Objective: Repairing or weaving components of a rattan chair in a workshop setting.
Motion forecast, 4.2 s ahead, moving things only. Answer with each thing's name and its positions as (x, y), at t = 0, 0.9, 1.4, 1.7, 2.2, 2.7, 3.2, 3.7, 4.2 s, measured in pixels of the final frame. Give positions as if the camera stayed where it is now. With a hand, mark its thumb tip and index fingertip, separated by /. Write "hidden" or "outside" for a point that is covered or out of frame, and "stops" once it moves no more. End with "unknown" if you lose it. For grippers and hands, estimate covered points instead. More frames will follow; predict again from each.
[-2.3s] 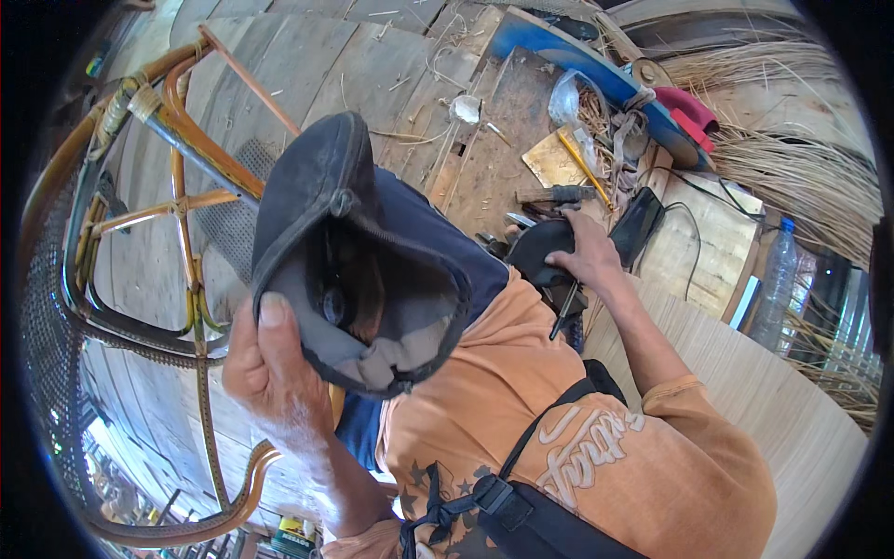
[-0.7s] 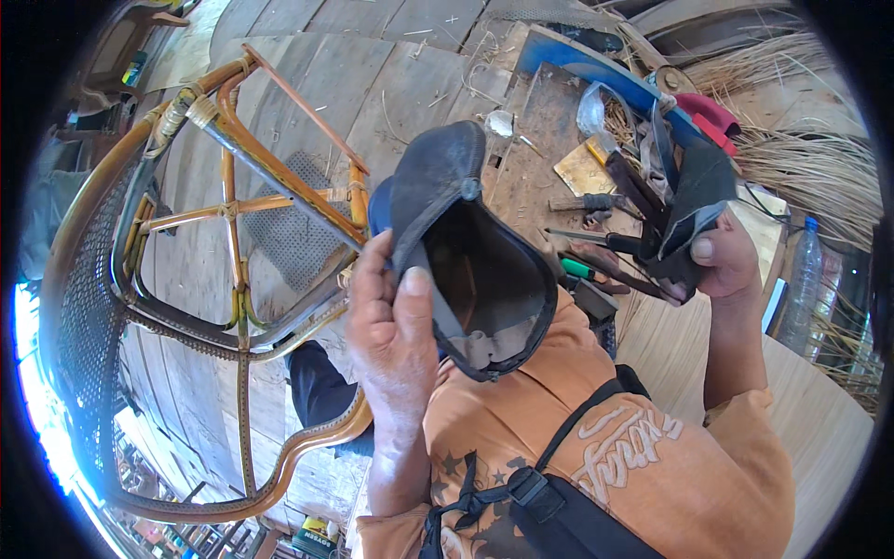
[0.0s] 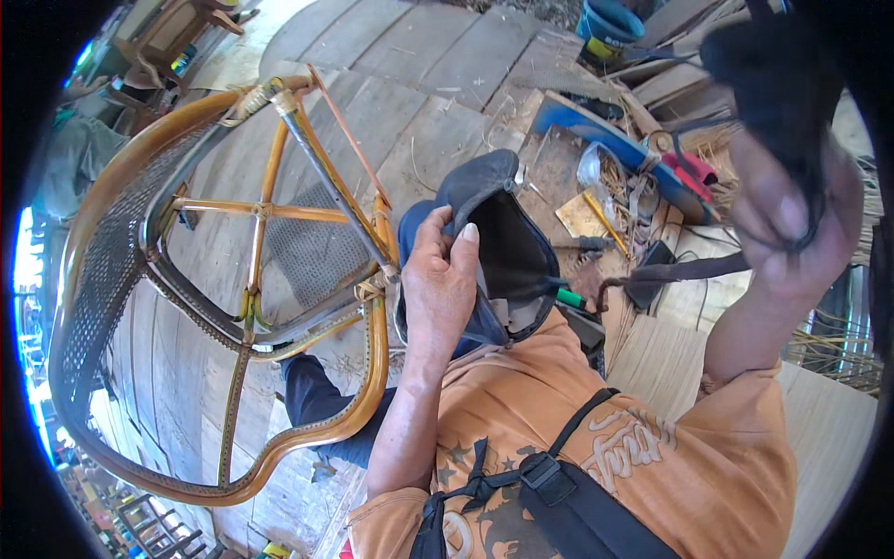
dark zippered tool pouch: (496, 252) (481, 244) (480, 239) (464, 250) (457, 244) (447, 247) (456, 252) (453, 229) (461, 247)
black pad with long brown strap: (775, 98) (572, 36) (533, 130) (487, 248) (472, 257) (478, 264) hidden hidden hidden
dark gray folded sandpaper: (584, 330) (584, 330) (584, 330) hidden hidden hidden (536, 173) (463, 238) hidden
dark-handled carving knife: (587, 243) (587, 243) (587, 243) (587, 243) (587, 243) (587, 243) (587, 243) (587, 243) (571, 225)
left hand: (465, 229)/(446, 210) (431, 205)/(430, 196) (429, 208)/(434, 198) (418, 215)/(421, 200) (421, 222)/(410, 209) (379, 234)/(381, 221) (416, 225)/(406, 208) (420, 228)/(408, 211) (398, 235)/(393, 218)
right hand: (812, 133)/(744, 115) (795, 89)/(752, 53) (539, 176)/(540, 137) (513, 260)/(512, 243) (493, 283)/(506, 275) (528, 294)/(522, 287) (549, 176)/(507, 154) (486, 260)/(476, 226) (569, 216)/(566, 203)

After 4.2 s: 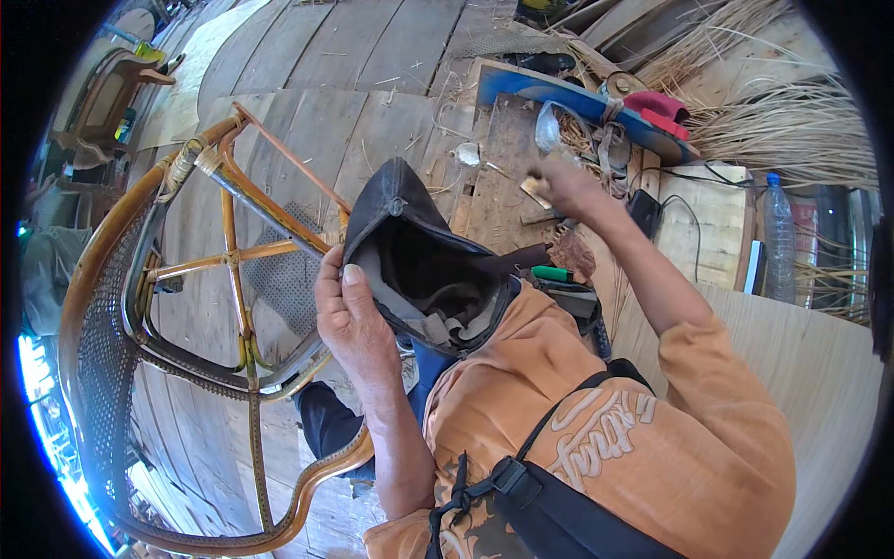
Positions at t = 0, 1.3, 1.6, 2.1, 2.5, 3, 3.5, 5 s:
dark zippered tool pouch: (419, 263) (430, 264) (424, 266) (421, 265) (426, 264) (434, 261) (443, 238) (392, 265)
reddish-brown rag: (573, 256) (602, 203) (424, 270) (421, 270) (426, 269) (437, 263) (462, 247) hidden
gray sanding block: (570, 299) (570, 299) (570, 299) (559, 293) (605, 283) (656, 241) (532, 242) hidden
loop-handled shears: hidden hidden hidden hidden (584, 291) (617, 242) (545, 303) (625, 204)
left hand: (348, 270)/(341, 249) (372, 267)/(361, 247) (360, 268)/(350, 248) (355, 271)/(347, 250) (361, 266)/(350, 245) (381, 259)/(367, 235) (418, 235)/(398, 216) (317, 266)/(331, 247)
right hand: (537, 187)/(532, 174) (621, 182)/(615, 178) (509, 195)/(514, 183) (573, 304)/(574, 283) (614, 287)/(610, 275) (659, 245)/(643, 229) (546, 255)/(561, 222) (678, 184)/(676, 200)

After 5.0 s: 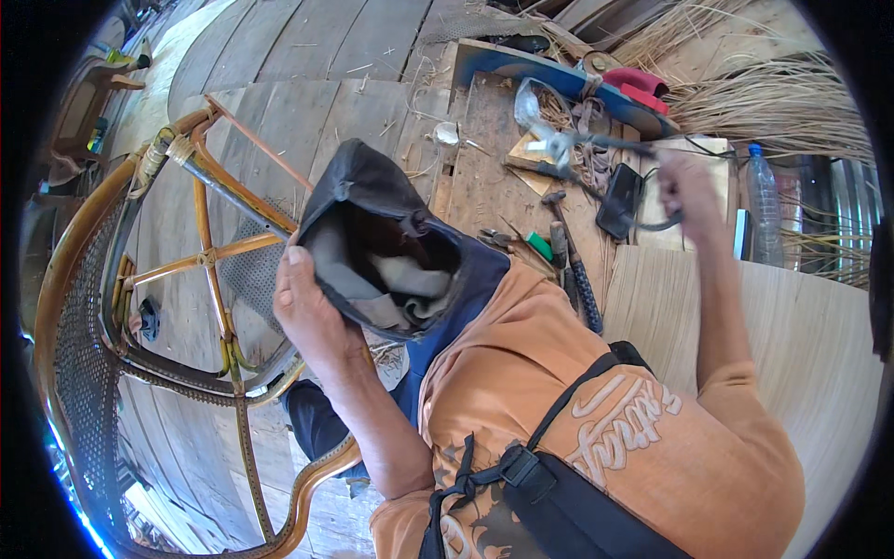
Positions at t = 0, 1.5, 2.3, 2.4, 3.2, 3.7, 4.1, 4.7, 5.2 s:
dark zippered tool pouch: (377, 245) (382, 253) (413, 236) (411, 236) (390, 245) (396, 232) (382, 248) (388, 247) (396, 239)
gray sanding block: hidden hidden (434, 257) (433, 258) (413, 263) hidden hidden hidden hidden
loop-handled shears: (615, 170) (564, 209) (564, 209) (564, 209) (564, 209) (564, 209) (579, 227) (550, 234) (546, 218)
green lighter and hand tools bunch: (545, 246) (526, 241) (474, 225) (443, 244) (537, 243) (375, 240) (399, 272) (410, 265) (418, 258)
hammer with dark wrapped handle: (576, 263) (576, 263) (576, 263) (576, 263) (576, 263) (576, 263) (576, 263) (555, 271) (556, 274)
left hand: (298, 250)/(311, 230) (296, 263)/(315, 245) (335, 237)/(337, 218) (339, 235)/(341, 216) (313, 251)/(319, 229) (340, 237)/(335, 219) (295, 257)/(302, 237) (301, 256)/(311, 237) (311, 248)/(313, 230)
right hand: (664, 151)/(662, 168) (535, 263)/(538, 244) (554, 255)/(532, 220) (544, 267)/(522, 231) (558, 258)/(560, 237) (478, 265)/(472, 221) (585, 245)/(595, 244) (564, 280)/(563, 269) (557, 224)/(558, 207)

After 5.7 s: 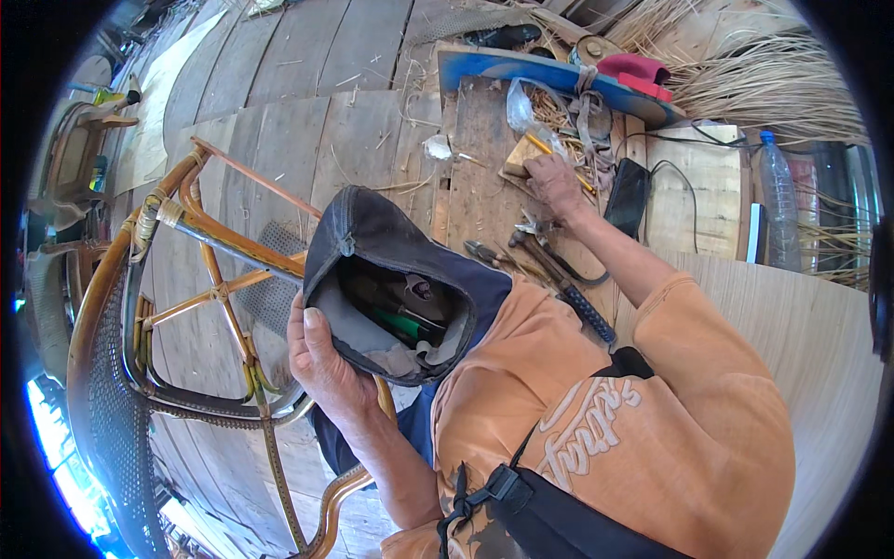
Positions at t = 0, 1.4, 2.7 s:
dark zippered tool pouch: (384, 286) (383, 277) (393, 265)
green lighter and hand tools bunch: (405, 320) (409, 310) (414, 302)
dark-handled carving knife: (528, 183) (553, 170) (553, 170)
right hand: (534, 179)/(528, 167) (486, 167)/(484, 171) (614, 118)/(613, 122)

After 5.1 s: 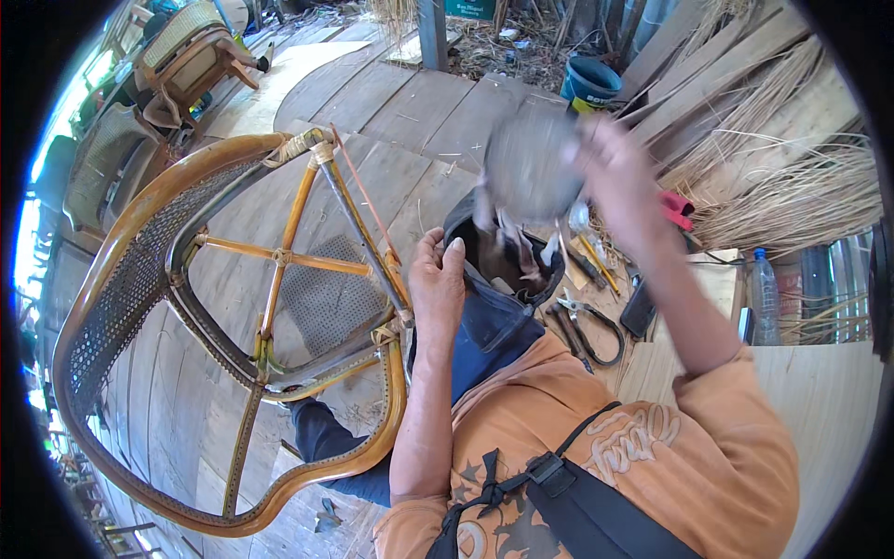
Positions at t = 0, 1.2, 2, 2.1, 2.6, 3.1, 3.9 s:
dark zippered tool pouch: (503, 268) (493, 259) (479, 279) (487, 267) (481, 243) (456, 261) (453, 268)
round gray pad with cloth straps: (531, 168) (489, 263) (496, 235) (497, 232) (502, 214) (469, 242) (457, 248)
thin rattan stick: hidden (545, 205) (433, 186) (451, 173) (536, 125) (466, 140) hidden
left hand: (457, 242)/(447, 232) (446, 267)/(436, 248) (448, 301)/(457, 267) (460, 285)/(463, 273) (478, 265)/(473, 262) (470, 272)/(464, 290) (460, 278)/(445, 267)
right hand: (566, 152)/(565, 135) (529, 294)/(509, 277) (439, 211)/(436, 217) (461, 198)/(453, 198) (562, 68)/(556, 64) (459, 62)/(451, 69) (515, 270)/(501, 262)

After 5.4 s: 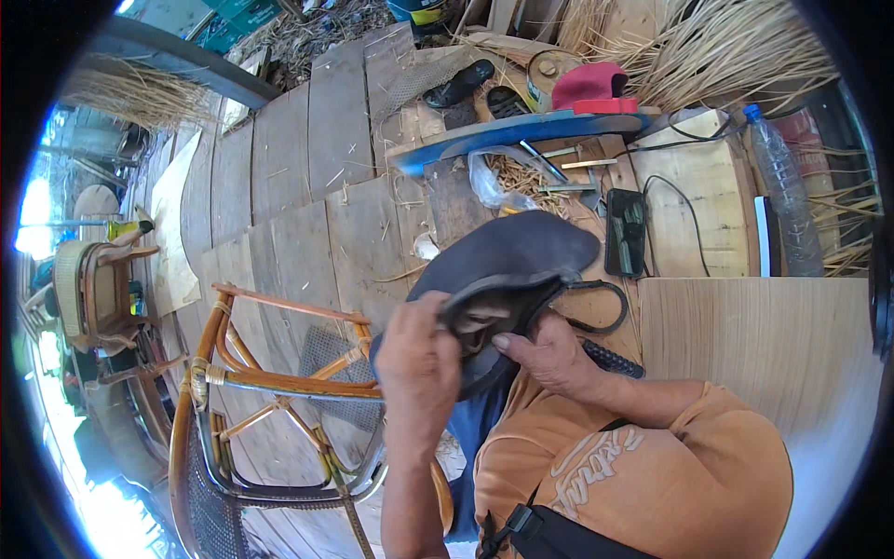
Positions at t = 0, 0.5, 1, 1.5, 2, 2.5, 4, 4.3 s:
dark zippered tool pouch: (500, 286) (539, 270) (510, 298) (511, 296) (504, 299) (507, 299) (497, 299) (468, 298)
round gray pad with cloth straps: (478, 324) (494, 321) (507, 319) (505, 313) (501, 313) (503, 313) (493, 304) (465, 307)
bunch of metal blades and rods: (556, 168) (556, 168) (551, 168) (545, 152) (569, 157) (559, 147) (539, 151) (547, 156)
left hand: (439, 330)/(442, 297) (515, 311)/(518, 287) (463, 333)/(466, 315) (458, 330)/(461, 314) (455, 333)/(456, 317) (458, 333)/(460, 319) (448, 322)/(448, 310) (414, 321)/(406, 309)
right hand: (494, 340)/(479, 308) (550, 288)/(543, 301) (571, 186)/(570, 178) (550, 161)/(551, 152) (593, 160)/(587, 153) (588, 159)/(598, 157) (563, 162)/(564, 135) (504, 260)/(497, 221)

